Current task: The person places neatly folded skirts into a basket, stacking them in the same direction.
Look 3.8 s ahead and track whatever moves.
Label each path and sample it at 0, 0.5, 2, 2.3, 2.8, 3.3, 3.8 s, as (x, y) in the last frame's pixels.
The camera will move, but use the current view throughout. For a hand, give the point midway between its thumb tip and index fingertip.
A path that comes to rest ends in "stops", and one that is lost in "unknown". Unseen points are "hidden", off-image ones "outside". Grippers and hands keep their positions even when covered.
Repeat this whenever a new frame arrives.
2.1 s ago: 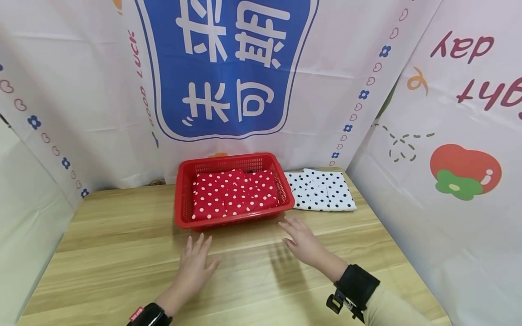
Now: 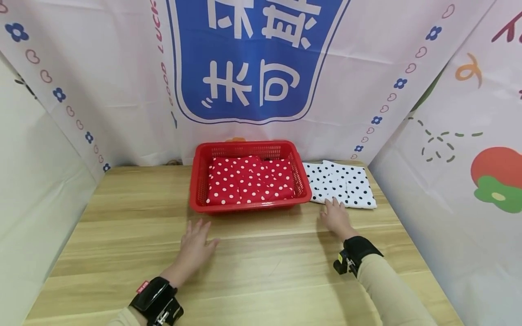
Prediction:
white skirt with black polka dots: (338, 185) (339, 185) (345, 218) (344, 218) (344, 239) (340, 247) (334, 256)
right hand: (316, 206) (317, 208) (335, 244) (336, 239) (334, 259) (330, 254) (326, 265)

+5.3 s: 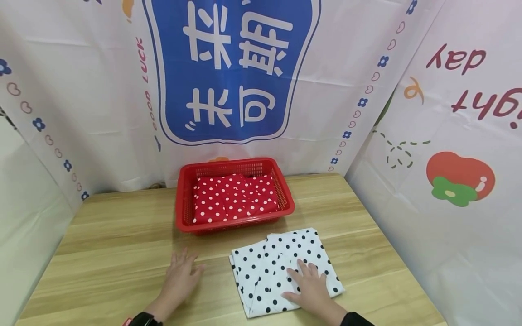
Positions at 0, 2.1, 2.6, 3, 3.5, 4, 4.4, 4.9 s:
white skirt with black polka dots: (284, 271) (245, 269) (239, 270) (240, 272) (244, 271) (249, 266) (246, 249) (242, 229)
left hand: (194, 259) (186, 275) unknown
right hand: (277, 281) (286, 257) (277, 265) (275, 264) (284, 262) (293, 251) (291, 232) (284, 208)

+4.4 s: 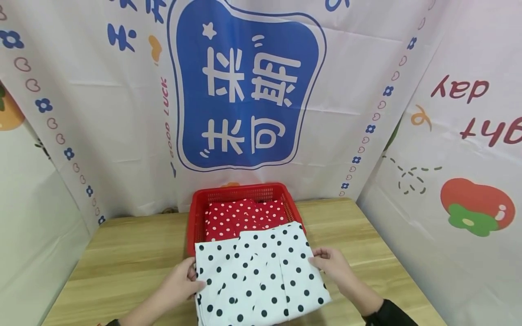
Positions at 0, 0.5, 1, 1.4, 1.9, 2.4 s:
white skirt with black polka dots: (258, 274) (254, 253) (250, 237) (245, 225) (244, 218) hidden
left hand: (197, 273) (196, 251) (197, 232) (192, 218) (194, 212) unknown
right hand: (302, 257) (295, 232) (284, 217) (278, 210) (277, 204) unknown

